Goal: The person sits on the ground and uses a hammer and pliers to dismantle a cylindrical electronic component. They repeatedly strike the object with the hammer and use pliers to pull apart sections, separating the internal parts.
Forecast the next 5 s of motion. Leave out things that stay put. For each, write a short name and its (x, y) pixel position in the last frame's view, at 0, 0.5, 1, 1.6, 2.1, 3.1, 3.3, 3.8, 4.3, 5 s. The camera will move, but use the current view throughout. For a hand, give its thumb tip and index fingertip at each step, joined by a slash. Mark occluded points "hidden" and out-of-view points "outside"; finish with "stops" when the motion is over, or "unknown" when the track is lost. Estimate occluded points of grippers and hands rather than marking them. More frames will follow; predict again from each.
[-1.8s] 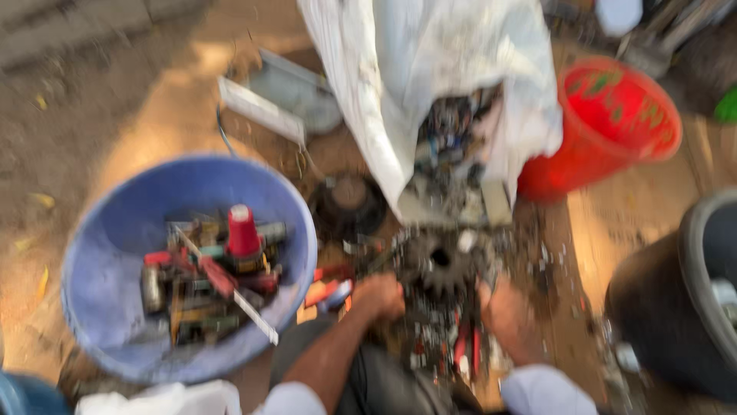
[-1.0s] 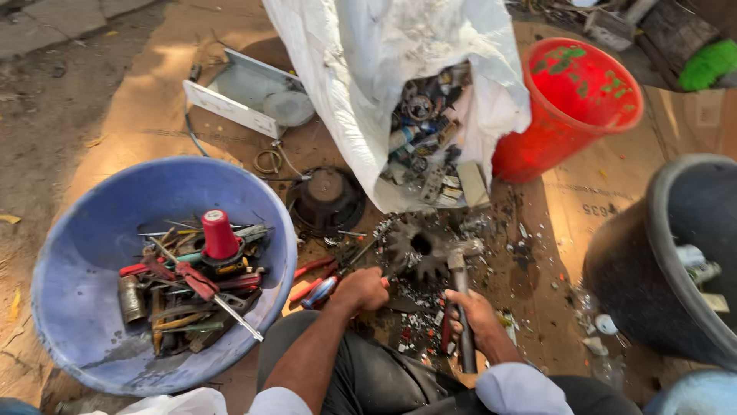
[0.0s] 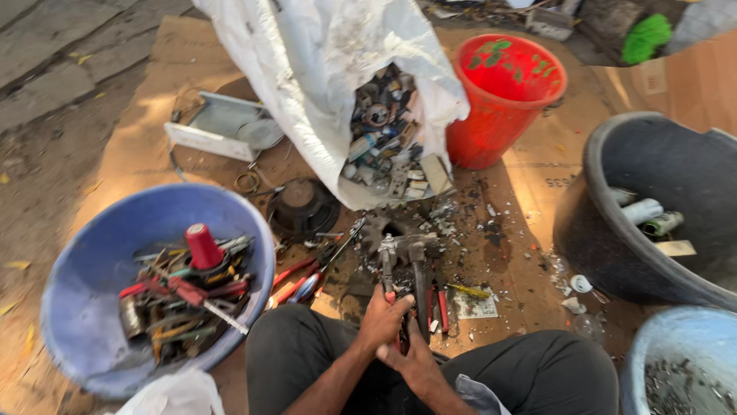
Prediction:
pliers with pink and black handles: (389, 293) (364, 282) (323, 247) (319, 245) (332, 249) (359, 266) (364, 271) stops
pliers with red handles: (299, 274) (299, 274) (299, 274) (298, 268) (386, 282) (421, 278) (413, 270) (416, 269) stops
small silvery electronic component: (388, 244) (356, 229) (329, 196) (321, 195) (342, 198) (393, 229) (399, 234) (401, 237) stops
left hand: (410, 297)/(399, 290) (380, 290)/(377, 291) (329, 258)/(318, 247) (331, 255)/(321, 244) (339, 260)/(331, 248) (353, 282)/(347, 264) (356, 286)/(348, 274) stops
right hand: (382, 341)/(404, 306) (391, 340)/(390, 309) (338, 266)/(336, 254) (342, 253)/(337, 250) (395, 284)/(396, 273) (420, 301)/(425, 298) (410, 290)/(405, 278) (413, 290)/(418, 273) (413, 288)/(429, 258) (418, 287)/(431, 257)

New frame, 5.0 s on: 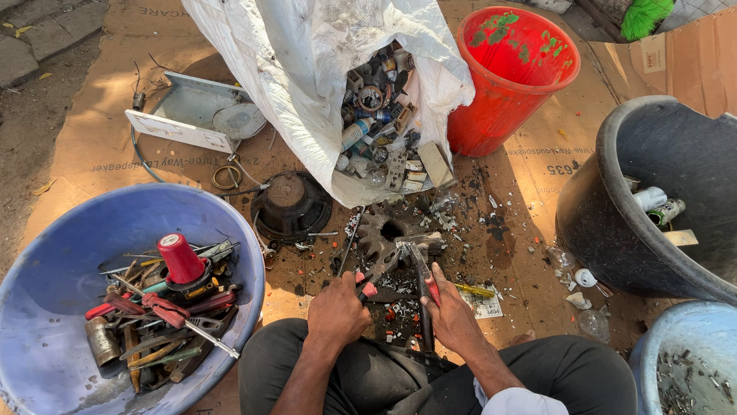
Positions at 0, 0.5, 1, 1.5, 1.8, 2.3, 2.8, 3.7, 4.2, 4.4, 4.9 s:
pliers with pink and black handles: (367, 286) (377, 293) (391, 303) (482, 242) (605, 208) (593, 185) (471, 193) (395, 281) (396, 283) (396, 283) (402, 289)
pliers with red handles: (430, 285) (440, 295) (440, 299) (438, 328) (428, 281) (450, 273) (470, 265) (445, 280) (441, 281) stops
small silvery electronic component: (405, 248) (416, 253) (424, 250) hidden hidden hidden hidden (414, 238) stops
left hand: (355, 306)/(349, 293) (365, 314)/(362, 296) (394, 333)/(408, 302) (472, 268)/(479, 238) (593, 210)/(580, 190) (602, 200)/(622, 166) (469, 204)/(463, 191) (399, 305)/(393, 271) (397, 301)/(392, 284) (398, 302)/(390, 282) (400, 306)/(396, 291)
right hand: (424, 298)/(436, 264) (432, 310)/(428, 304) (430, 316)/(414, 292) (429, 279)/(428, 270) (434, 274)/(433, 264) (436, 277)/(435, 265) (430, 272)/(435, 262) (423, 296)/(442, 265) (421, 299)/(442, 266) (417, 300)/(441, 267) (416, 292)/(432, 266)

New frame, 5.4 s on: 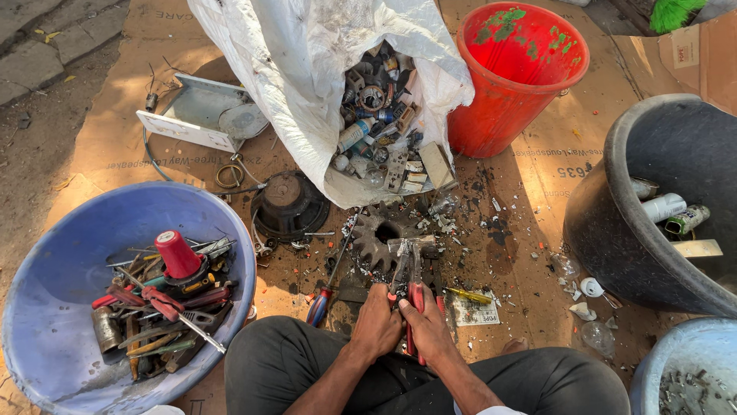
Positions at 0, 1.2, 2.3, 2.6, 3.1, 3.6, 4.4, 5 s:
pliers with red handles: (417, 292) (419, 292) (442, 300) (440, 299) (446, 298) (448, 301) (451, 292) (449, 303)
small silvery electronic component: (407, 243) (410, 244) (421, 248) (420, 252) stops
left hand: (396, 312)/(388, 299) (399, 305)/(392, 289) (391, 307)/(389, 299) (390, 310)/(384, 299) (384, 316)/(381, 311) (378, 309)/(375, 292) (398, 310)/(395, 300) (379, 297)/(380, 290)
right hand: (403, 300)/(412, 281) (407, 299)/(422, 280) (436, 314)/(449, 279) (436, 320)/(449, 278) (442, 319)/(452, 281) (441, 321)/(452, 285) (452, 296)/(455, 266) (448, 337)/(444, 293)

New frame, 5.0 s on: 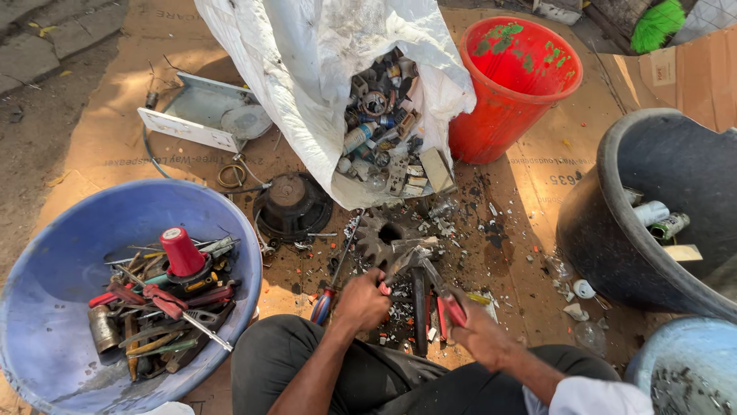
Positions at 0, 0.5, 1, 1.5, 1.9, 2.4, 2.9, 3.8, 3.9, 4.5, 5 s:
pliers with pink and black handles: (383, 285) (393, 304) (375, 281) (378, 277) (380, 282) (379, 284) (389, 283) (389, 290) stops
pliers with red handles: (449, 301) (436, 317) (445, 297) (448, 302) (444, 303) (446, 304) (450, 298) (447, 307) (447, 307) (449, 305) (451, 302)
small silvery electronic component: (419, 252) (417, 259) (399, 244) (414, 257) (408, 261) (410, 263) (415, 259) (416, 261) (416, 262) (415, 261) (416, 254)
left hand: (381, 294)/(382, 287) (393, 332)/(400, 323) (378, 290)/(364, 266) (370, 294)/(372, 248) (373, 296)/(378, 259) (374, 290)/(383, 258) (386, 296)/(399, 253) (388, 303)/(392, 280) (393, 306)/(387, 279) (393, 310)/(388, 304) (391, 306)/(386, 295)
right hand: (448, 333)/(444, 292) (442, 357)/(423, 326) (444, 325)/(450, 281) (452, 328)/(452, 280) (451, 327)/(448, 278) (453, 327)/(448, 279) (451, 324)/(444, 276) (449, 331)/(444, 284) (447, 332)/(444, 288) (455, 327)/(446, 284) (451, 323)/(448, 282)

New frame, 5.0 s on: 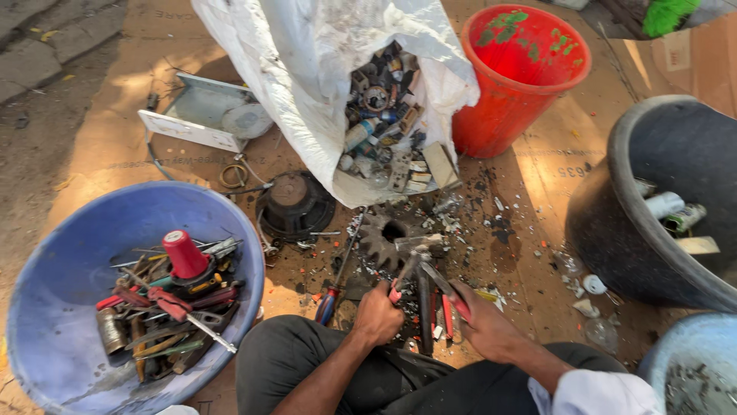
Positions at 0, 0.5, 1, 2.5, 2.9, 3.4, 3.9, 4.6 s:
pliers with pink and black handles: (396, 293) (425, 341) (432, 367) (392, 308) (405, 319) (391, 298) (397, 299) (397, 307)
pliers with red handles: (456, 301) (505, 302) (502, 307) (455, 343) (444, 351) (447, 302) (435, 298) (438, 308)
small silvery electronic component: (419, 252) (456, 298) (461, 314) (429, 277) (430, 281) (404, 253) (409, 253) (414, 260)
left hand: (395, 306)/(391, 294) (430, 368)/(427, 368) (427, 400)/(440, 395) (394, 317)/(389, 316) (406, 349)/(416, 340) (402, 308)/(389, 312) (405, 312)/(391, 313) (401, 328)/(400, 326)
right hand: (456, 322)/(453, 281) (510, 303)/(485, 278) (502, 304)/(478, 286) (473, 390)/(431, 345) (451, 397)/(424, 357) (454, 325)/(456, 281) (437, 315)/(443, 275) (430, 340)/(429, 291)

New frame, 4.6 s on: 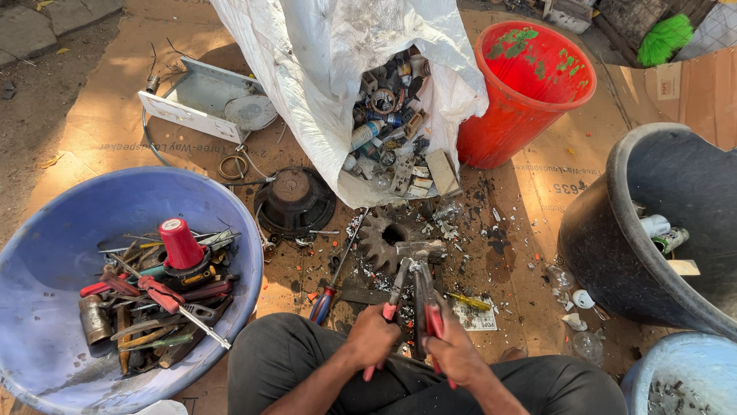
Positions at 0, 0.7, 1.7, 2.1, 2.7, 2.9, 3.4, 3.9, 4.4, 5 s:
pliers with pink and black handles: (390, 309) (402, 314) (399, 304) (377, 299) (397, 301) (394, 297) (383, 278) (367, 261) (360, 278) (393, 312)
pliers with red handles: (432, 311) (435, 310) (415, 309) (435, 294) (443, 298) (442, 296) (470, 322) (446, 323) (438, 328) (439, 321)
small silvery electronic component: (410, 263) (414, 264) (408, 254) (406, 251) (432, 257) (432, 250) hidden hidden hidden hidden
left hand: (394, 330)/(393, 328) (409, 334)/(417, 330) (412, 317)/(424, 308) (383, 326)/(385, 327) (396, 324)/(385, 310) (393, 318)/(383, 300) (368, 280)/(373, 259) (354, 255)/(366, 241) (356, 289)/(354, 267) (397, 331)/(392, 315)
right hand: (423, 343)/(423, 295) (428, 331)/(440, 283) (401, 328)/(416, 302) (427, 324)/(431, 279) (432, 312)/(459, 277) (431, 317)/(452, 279) (471, 358)/(465, 342) (459, 361)/(432, 332) (440, 370)/(425, 333) (436, 355)/(428, 313)

